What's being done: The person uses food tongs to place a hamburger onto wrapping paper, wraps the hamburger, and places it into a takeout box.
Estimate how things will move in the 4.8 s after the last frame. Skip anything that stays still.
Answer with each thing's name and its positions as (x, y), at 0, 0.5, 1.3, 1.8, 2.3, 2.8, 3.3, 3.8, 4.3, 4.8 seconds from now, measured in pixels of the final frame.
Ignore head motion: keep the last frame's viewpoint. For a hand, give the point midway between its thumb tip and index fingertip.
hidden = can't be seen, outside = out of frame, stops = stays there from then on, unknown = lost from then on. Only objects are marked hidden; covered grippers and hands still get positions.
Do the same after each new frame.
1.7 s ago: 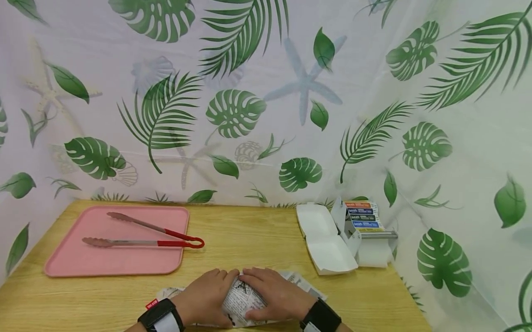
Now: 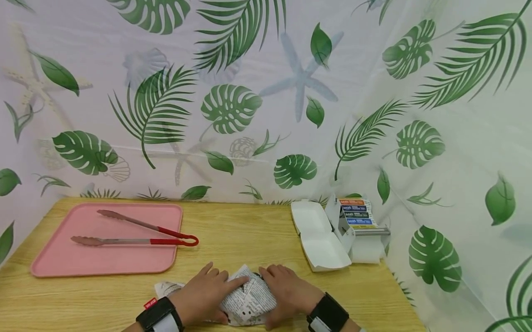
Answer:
hamburger wrapped in newsprint-pattern paper: (249, 297) (249, 298) (257, 300) (256, 298) (255, 297) (254, 297) (251, 297) (238, 302) (236, 297) (227, 301)
left hand: (250, 290) (251, 290) (253, 294) (253, 293) (253, 292) (253, 292) (253, 293) (250, 294) (246, 295) (236, 286)
right hand: (268, 284) (271, 283) (301, 275) (294, 269) (296, 267) (293, 266) (284, 257) (249, 268) (249, 272) (237, 281)

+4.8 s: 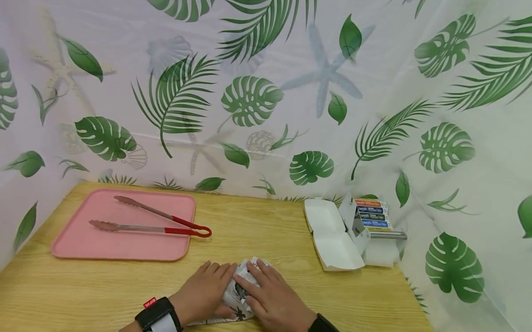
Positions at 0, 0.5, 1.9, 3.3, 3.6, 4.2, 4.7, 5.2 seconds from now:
hamburger wrapped in newsprint-pattern paper: (239, 294) (228, 296) (249, 288) (254, 297) stops
left hand: (248, 280) (212, 296) (257, 279) (259, 317) (263, 298) (264, 288) stops
right hand: (250, 276) (247, 284) (247, 273) (271, 267) (272, 268) (277, 265) (352, 250) (394, 249)

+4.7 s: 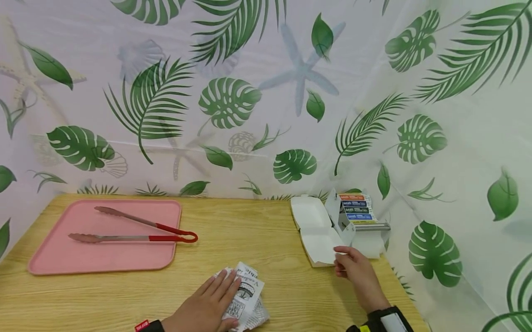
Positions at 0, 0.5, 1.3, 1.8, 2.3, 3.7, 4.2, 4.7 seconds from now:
yellow sticker label: hidden hidden (365, 224) (365, 224) (370, 227) (372, 228) (291, 248) (257, 292)
right hand: (339, 245) (380, 241) (381, 238) (382, 240) (384, 243) (386, 223) (302, 236) (264, 259)

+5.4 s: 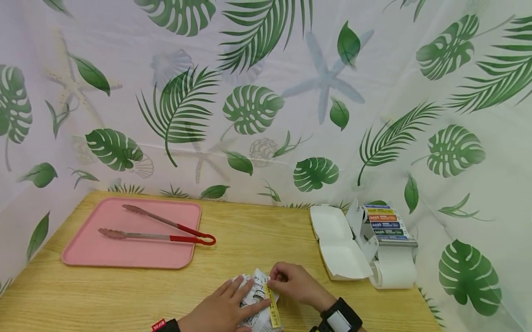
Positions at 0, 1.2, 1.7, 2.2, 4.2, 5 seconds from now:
hamburger wrapped in newsprint-pattern paper: (258, 302) (257, 303) (258, 304) (258, 304) (219, 307) (212, 304)
white and green clamshell takeout box: (338, 243) (338, 243) (338, 243) (338, 243) (279, 299) (271, 286)
yellow sticker label: (273, 305) (269, 303) (270, 305) (270, 307) (234, 314) (233, 307)
left hand: (271, 301) (271, 304) (271, 304) (270, 304) (231, 294) (211, 280)
right hand: (277, 272) (278, 299) (279, 324) (292, 298) (256, 306) (242, 278)

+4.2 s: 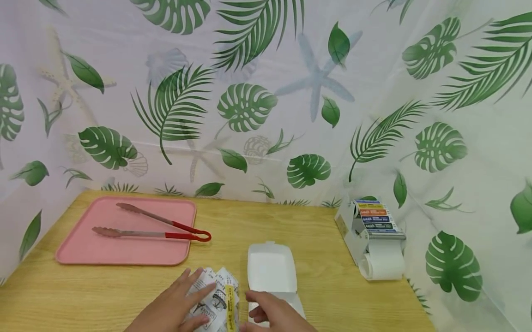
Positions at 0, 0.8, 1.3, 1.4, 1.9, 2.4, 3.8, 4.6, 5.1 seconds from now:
hamburger wrapped in newsprint-pattern paper: (215, 301) (208, 299) (279, 308) (281, 310) (269, 311) (268, 315) stops
white and green clamshell takeout box: (274, 287) (266, 275) stops
yellow sticker label: (230, 307) (229, 301) (304, 312) (304, 313) (292, 311) (289, 323) stops
left hand: (226, 288) (207, 275) (267, 289) (269, 293) (269, 303) (266, 310) (262, 307) stops
right hand: (251, 299) (238, 273) (300, 279) (301, 283) (294, 296) (293, 308) (290, 309) (289, 315) (286, 315)

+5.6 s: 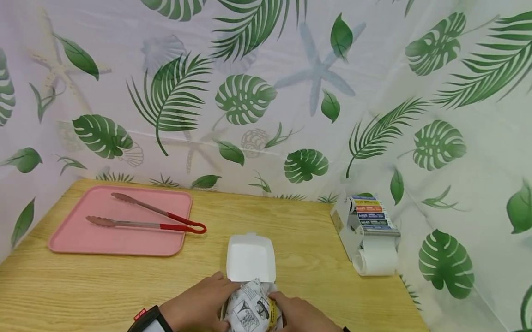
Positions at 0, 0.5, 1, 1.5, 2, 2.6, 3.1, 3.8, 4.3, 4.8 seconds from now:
white and green clamshell takeout box: (251, 276) (250, 280) (252, 278) (255, 283) (253, 305) (250, 306) stops
left hand: (250, 295) (233, 250) (242, 240) (253, 258) (251, 304) (258, 306) (259, 307) (258, 314) (255, 314) (254, 316)
right hand: (275, 302) (288, 256) (282, 240) (283, 259) (280, 300) (270, 311) (271, 311) (266, 310) (263, 306) (264, 305)

